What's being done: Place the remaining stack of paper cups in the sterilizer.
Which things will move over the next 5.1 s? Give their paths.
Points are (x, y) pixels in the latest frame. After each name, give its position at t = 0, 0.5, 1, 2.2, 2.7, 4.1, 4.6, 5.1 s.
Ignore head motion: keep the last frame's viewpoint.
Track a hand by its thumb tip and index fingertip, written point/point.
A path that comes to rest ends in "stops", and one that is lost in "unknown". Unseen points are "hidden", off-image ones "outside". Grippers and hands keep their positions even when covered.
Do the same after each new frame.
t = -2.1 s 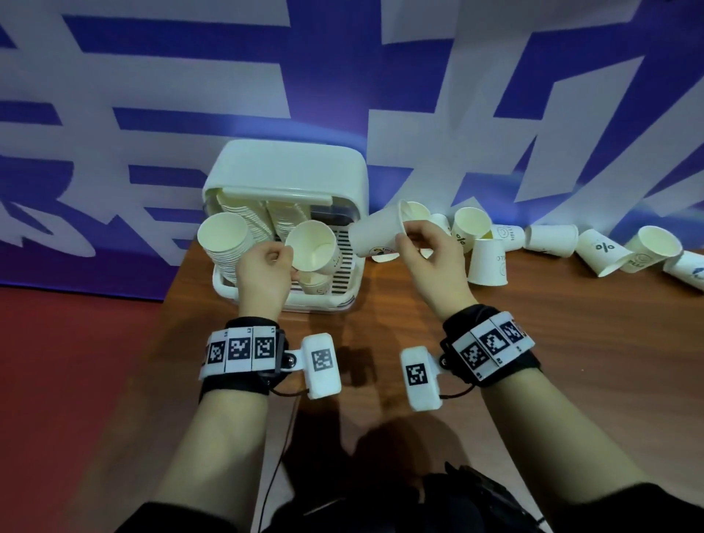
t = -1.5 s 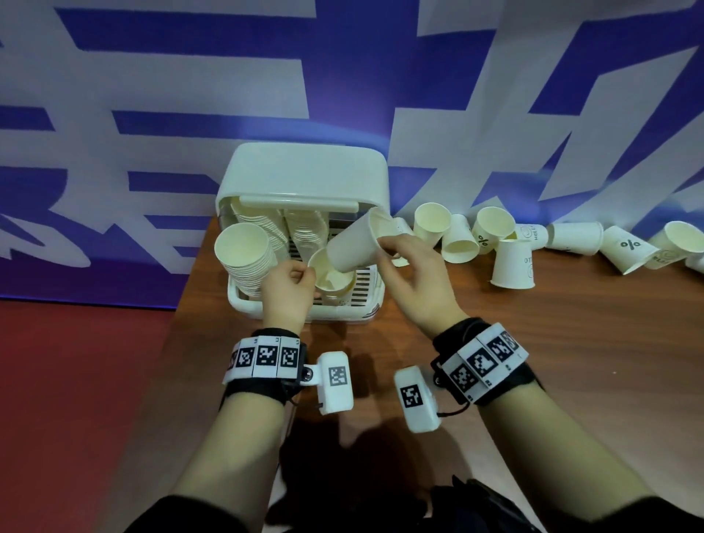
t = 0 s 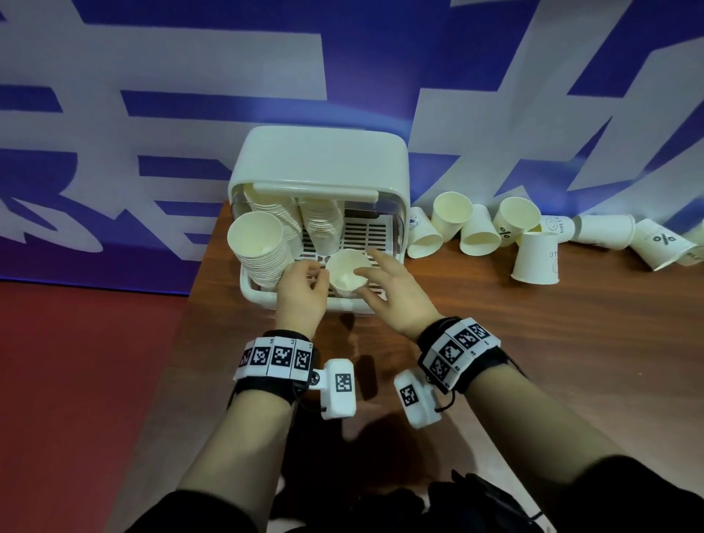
white paper cup with line drawing: (537, 258) (537, 258) (537, 258) (544, 263) (537, 264) (492, 321) (408, 300) (348, 258)
paper cup with percent sign: (660, 244) (660, 244) (660, 244) (660, 244) (663, 244) (576, 291) (495, 269) (431, 233)
left hand: (325, 270)/(323, 266) (409, 267)/(405, 255) (534, 283)/(527, 268) (552, 277)/(551, 270) (539, 280)/(543, 267) (473, 318)/(483, 317) (387, 298)/(388, 297) (326, 257)/(324, 255)
right hand: (360, 287)/(357, 272) (455, 293)/(450, 286) (604, 291)/(594, 282) (662, 270)/(663, 264) (669, 264)/(660, 262) (627, 308)/(617, 300) (531, 288)/(523, 283) (463, 260)/(458, 256)

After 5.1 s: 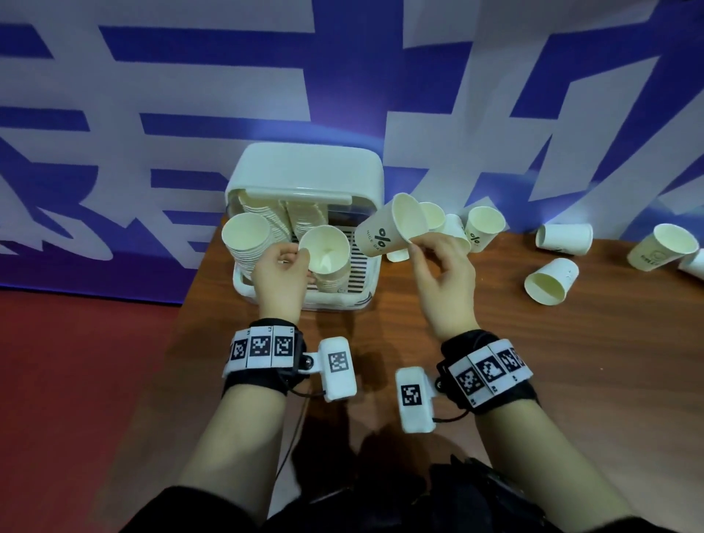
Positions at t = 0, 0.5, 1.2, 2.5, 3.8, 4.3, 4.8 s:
white paper cup with line drawing: (324, 252) (322, 264) (328, 276) hidden hidden hidden hidden
paper cup with percent sign: (391, 226) (351, 232) (334, 252) (335, 264) stops
paper cup with Hello print: (551, 281) (551, 281) (551, 281) (551, 281) (502, 269) (490, 272) (492, 271)
paper cup with Hello print: (662, 247) (662, 247) (662, 247) (662, 247) (662, 247) (662, 247) (647, 255)
left hand: (304, 248)/(302, 247) (310, 253)/(307, 253) (305, 261)/(311, 263) (327, 245)/(326, 242) (554, 268)/(542, 272) (537, 262)/(531, 265) (542, 268)/(539, 269)
right hand: (415, 248)/(411, 244) (376, 254)/(373, 251) (348, 264)/(345, 269) (365, 276)/(363, 265) (666, 272)/(657, 267) (681, 255)/(678, 249) (664, 262)/(656, 262)

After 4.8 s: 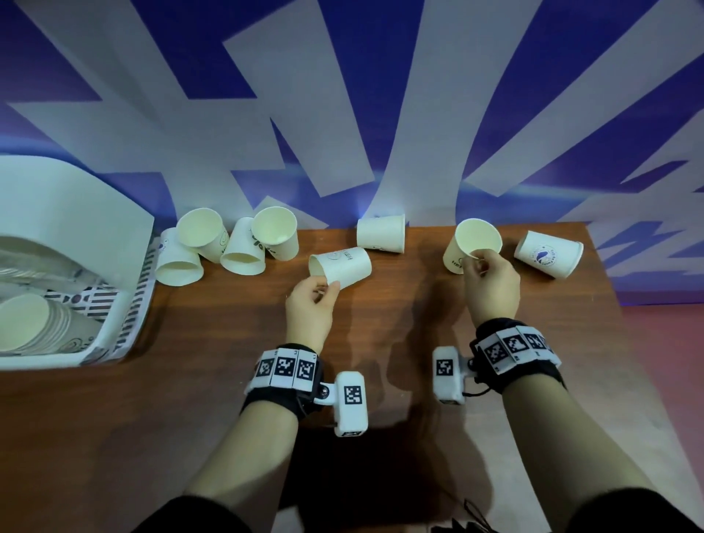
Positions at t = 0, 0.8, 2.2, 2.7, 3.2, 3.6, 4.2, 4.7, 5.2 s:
paper cup with Hello print: (341, 267) (251, 336) outside outside outside hidden hidden hidden hidden
paper cup with Hello print: (472, 244) (374, 300) outside outside outside outside (13, 322) stops
left hand: (333, 281)/(332, 282) (263, 326)/(262, 321) outside outside outside outside outside/(0, 297) outside (89, 330)/(96, 304)
right hand: (470, 259)/(469, 258) (373, 322)/(385, 310) outside outside outside outside/(1, 323) (5, 339)/(31, 298) (31, 348)/(53, 306) (167, 354)/(188, 318)

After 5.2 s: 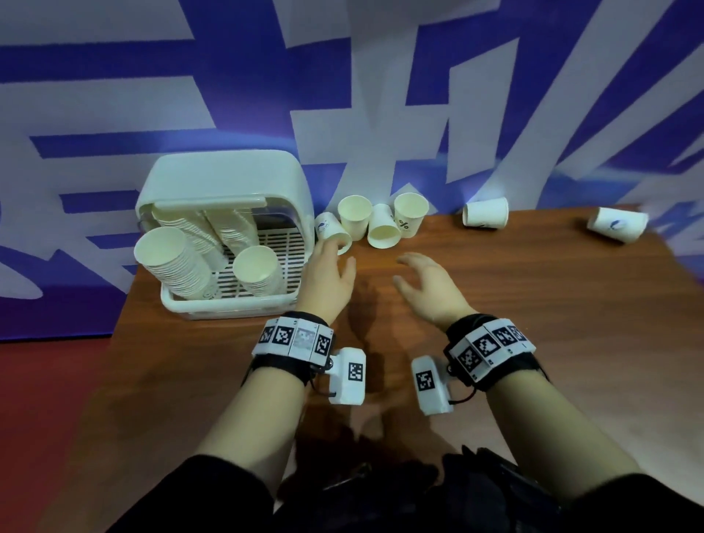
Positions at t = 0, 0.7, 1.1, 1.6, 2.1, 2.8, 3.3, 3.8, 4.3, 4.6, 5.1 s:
plain white paper cup: (485, 213) (485, 213) (485, 213) (493, 212) (482, 215) (495, 236) (471, 262) (419, 266) (351, 258) (297, 251) (248, 247)
paper cup with blue logo: (617, 224) (617, 224) (617, 224) (610, 230) (603, 233) (546, 251) (529, 254) (483, 258) (409, 250) (363, 249) (315, 226)
left hand: (349, 255)/(344, 241) (487, 239)/(482, 229) (517, 220)/(503, 206) (518, 216)/(497, 200) (517, 216)/(496, 199) (505, 232)/(493, 227) (470, 251)/(471, 251) (413, 258)/(411, 253) (335, 252)/(334, 247) (273, 248)/(272, 242) (219, 245)/(215, 239)
right hand: (392, 276)/(394, 256) (539, 268)/(535, 259) (600, 254)/(593, 249) (638, 235)/(649, 227) (622, 231)/(633, 229) (586, 250)/(583, 247) (575, 258)/(570, 254) (530, 259)/(523, 254) (438, 250)/(434, 245) (385, 248)/(382, 243) (333, 227)/(327, 226)

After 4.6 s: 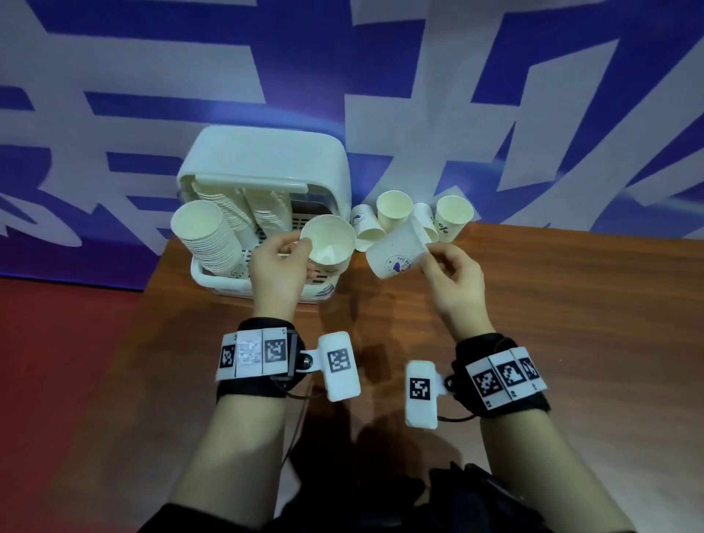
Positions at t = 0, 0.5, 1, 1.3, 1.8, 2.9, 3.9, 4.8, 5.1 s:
plain white paper cup: (328, 243) (275, 230) (286, 251) (290, 261) hidden hidden hidden hidden hidden
paper cup with blue logo: (396, 251) (344, 218) (300, 212) (289, 221) (285, 237) (287, 247) stops
white paper cup with dark print: (424, 220) (424, 220) (424, 220) (424, 220) (424, 220) (424, 220) (424, 220) (429, 230) (429, 249)
paper cup with percent sign: (452, 218) (452, 218) (452, 218) (452, 218) (452, 218) (452, 218) (452, 218) (465, 227) (472, 232)
left hand: (305, 239)/(305, 232) (251, 226)/(248, 220) (266, 242)/(263, 233) (275, 248)/(265, 238) (257, 234)/(262, 237) (265, 231)/(251, 227) (417, 225)/(413, 226) (415, 231)/(412, 235) (414, 236)/(411, 242)
right hand: (422, 255)/(420, 249) (371, 226)/(365, 224) (328, 222)/(324, 214) (311, 229)/(305, 225) (297, 257)/(291, 255) (313, 249)/(325, 221) (470, 235)/(469, 223) (464, 239)/(466, 238) (473, 246)/(474, 242)

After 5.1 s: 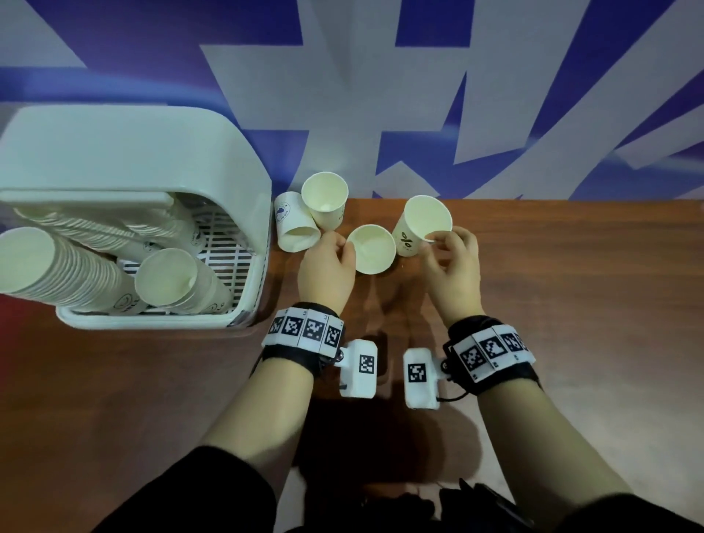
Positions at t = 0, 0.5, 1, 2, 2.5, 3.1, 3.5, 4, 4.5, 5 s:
white paper cup with dark print: (371, 249) (342, 279) (258, 290) (141, 271) (174, 282) hidden hidden hidden hidden hidden
paper cup with percent sign: (422, 225) (409, 256) (316, 264) (125, 238) (106, 265) (128, 273) (148, 277) (152, 280) stops
left hand: (348, 239)/(347, 244) (308, 275)/(310, 280) (206, 289)/(208, 298) (91, 276)/(92, 289) (140, 265)/(135, 284) (90, 252)/(121, 258) (136, 267)/(140, 246) (144, 270)/(147, 249) (151, 257)/(136, 237) (279, 254)/(273, 235)
right hand: (422, 247)/(424, 240) (411, 272)/(415, 268) (330, 286)/(332, 272) (175, 267)/(179, 253) (143, 280)/(156, 265) (159, 289)/(170, 269) (162, 285)/(177, 239) (172, 288)/(190, 241) (224, 283)/(237, 242) (316, 252)/(326, 220)

